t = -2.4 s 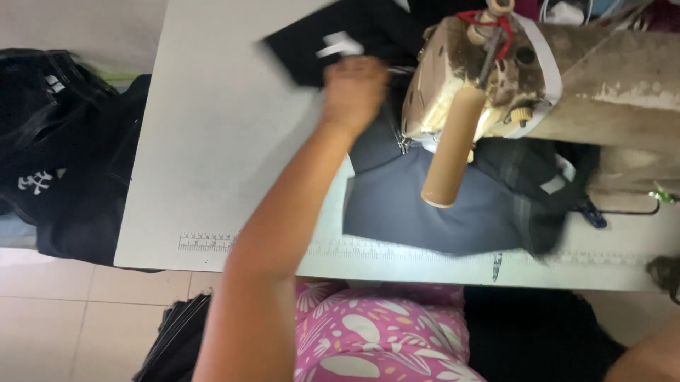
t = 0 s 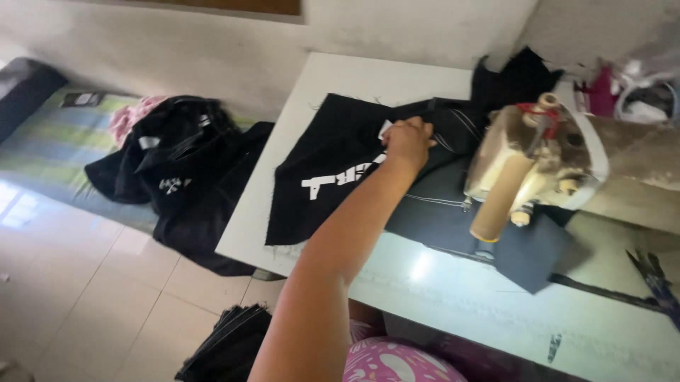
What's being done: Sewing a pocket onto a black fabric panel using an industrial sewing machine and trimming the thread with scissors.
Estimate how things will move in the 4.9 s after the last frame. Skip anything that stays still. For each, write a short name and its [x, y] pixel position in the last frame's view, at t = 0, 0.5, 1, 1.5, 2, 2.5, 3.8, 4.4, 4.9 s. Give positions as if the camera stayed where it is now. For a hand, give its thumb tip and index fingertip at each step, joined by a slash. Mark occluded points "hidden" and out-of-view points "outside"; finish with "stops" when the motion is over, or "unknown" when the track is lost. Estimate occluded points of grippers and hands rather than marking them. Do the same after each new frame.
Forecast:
black fabric panel with white print: [409, 175] [347, 169] [352, 206] [352, 204] [350, 203] [336, 207] [340, 189] [356, 239] [374, 234]
blue-handled thread snips: [653, 281] [653, 281] [653, 281] [435, 263] [464, 250] [405, 258] [666, 297] [650, 298] outside
left hand: [430, 141]/[421, 127] [332, 139]/[324, 139] [358, 250]/[351, 217] [389, 276]/[378, 239] [437, 302]/[431, 246] [351, 243]/[376, 252] [445, 155]/[431, 154] [385, 221]/[388, 191] [395, 199]/[400, 173]

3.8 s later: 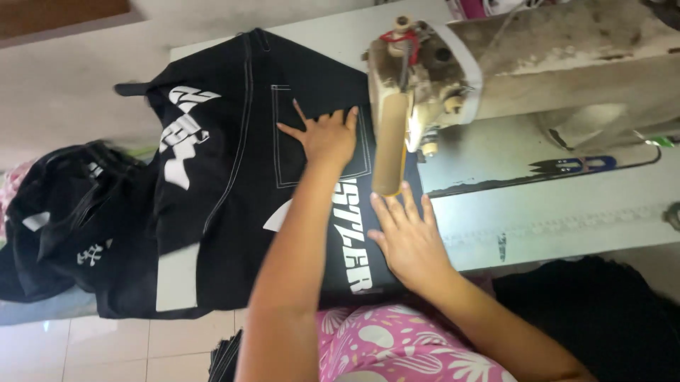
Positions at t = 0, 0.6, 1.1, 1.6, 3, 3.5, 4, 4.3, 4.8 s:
black fabric panel with white print: [276, 180] [317, 220] [330, 212] [392, 217] [411, 188] stops
black pocket piece: hidden hidden hidden hidden hidden outside outside [308, 366] [323, 230]
blue-handled thread snips: [576, 166] [565, 172] [619, 188] [619, 188] hidden hidden hidden hidden hidden
left hand: [352, 110]/[341, 112] [321, 199]/[311, 168] [322, 173]/[317, 144] [338, 159]/[333, 132] [209, 222]/[197, 198] outside outside outside/[322, 372] [307, 262]/[303, 251]
right hand: [371, 234]/[375, 198] [560, 179]/[556, 165] [499, 213]/[472, 191] [543, 181]/[536, 166] [462, 188]/[460, 160] unknown

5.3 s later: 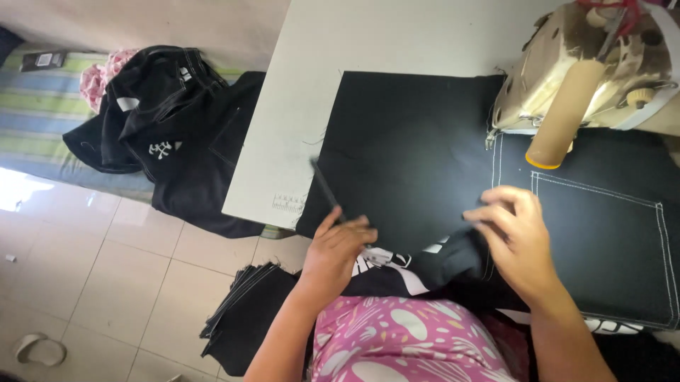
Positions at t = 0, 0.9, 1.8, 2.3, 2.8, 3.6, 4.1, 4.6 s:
black pocket piece: [393, 191] [393, 170] [389, 164] [389, 162] [387, 163] [395, 221] [403, 209] [403, 210]
left hand: [367, 242]/[377, 238] [319, 225]/[342, 216] [322, 218]/[317, 220] [324, 218]/[316, 222] [319, 228]/[322, 222] [463, 145]/[449, 153] [461, 151]/[456, 157] [457, 151]/[455, 154]
right hand: [475, 219]/[466, 214] [413, 227]/[411, 207] [426, 208]/[441, 218] [424, 208]/[441, 218] [429, 215]/[421, 221] [436, 251]/[432, 233] [444, 248]/[441, 219] [446, 246]/[445, 213]

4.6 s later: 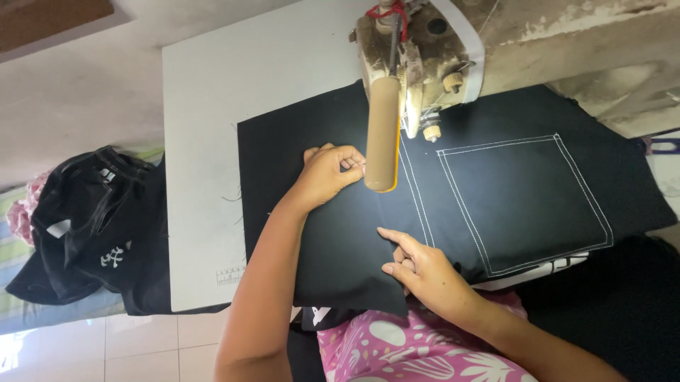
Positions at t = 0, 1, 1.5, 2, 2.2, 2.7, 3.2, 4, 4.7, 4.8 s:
black pocket piece: [340, 244] [373, 255] [387, 256] [383, 264] [390, 269] [385, 262] [368, 253] [375, 268] stops
large metal scissors: hidden hidden outside outside [585, 234] [474, 189] [456, 197] [452, 249] [432, 261] [432, 261]
left hand: [363, 170]/[364, 172] [405, 198]/[407, 188] [417, 202]/[414, 202] [430, 206]/[427, 207] [437, 217]/[439, 219] [450, 244]/[453, 213] [434, 259]/[440, 243] [379, 240]/[380, 241] [391, 257]/[399, 256] [393, 255]/[399, 255]
right hand: [389, 266]/[378, 232] [420, 190]/[421, 187] outside [679, 259]/outside [584, 292]/[615, 239] [460, 247]/[498, 212] [443, 255]/[479, 219] [462, 326]/[474, 251] [449, 327]/[452, 264] [461, 319]/[454, 268]

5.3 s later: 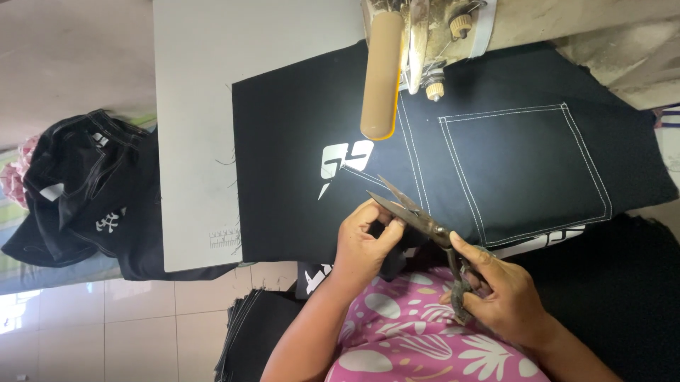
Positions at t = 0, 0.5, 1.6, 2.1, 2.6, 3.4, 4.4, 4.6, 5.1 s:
black pocket piece: [377, 231] [385, 225] [387, 244] [369, 260] [299, 261] [355, 207] stops
left hand: [398, 222]/[389, 235] [417, 222]/[415, 230] [397, 209]/[396, 207] [378, 213]/[377, 204] [310, 164]/[308, 162] [364, 141]/[368, 145] [366, 141]/[366, 146] [370, 141]/[367, 145] [373, 138]/[368, 143]
right hand: [459, 289]/[456, 239] [471, 282]/[464, 245] [403, 211]/[405, 204] [391, 208]/[387, 215] [346, 272]/[353, 226] [478, 146]/[491, 103] [400, 223]/[389, 194] stops

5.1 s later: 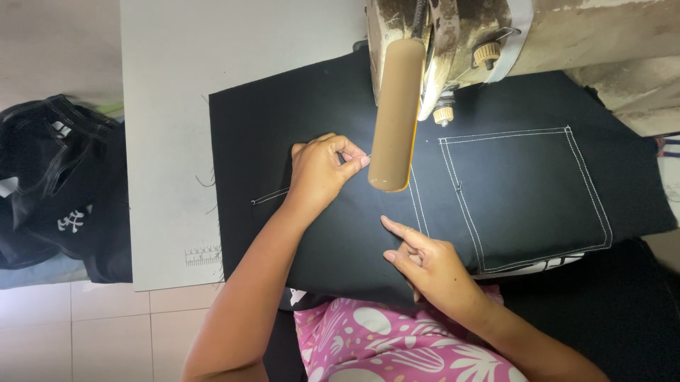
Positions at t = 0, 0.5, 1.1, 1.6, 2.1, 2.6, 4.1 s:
black pocket piece: [342, 239] [343, 236] [342, 233] [340, 234] [340, 234] [340, 234] [325, 236]
left hand: [366, 160]/[361, 165] [363, 160]/[361, 164] [364, 159]/[359, 164] [363, 160]/[359, 164] [364, 160]/[359, 162] [363, 160]/[359, 164] [375, 203]/[372, 170]
right hand: [390, 255]/[381, 221] [390, 255]/[381, 220] [388, 253]/[379, 218] [386, 255]/[377, 219] [386, 256]/[378, 219] [386, 255]/[377, 219] [437, 184]/[453, 139]

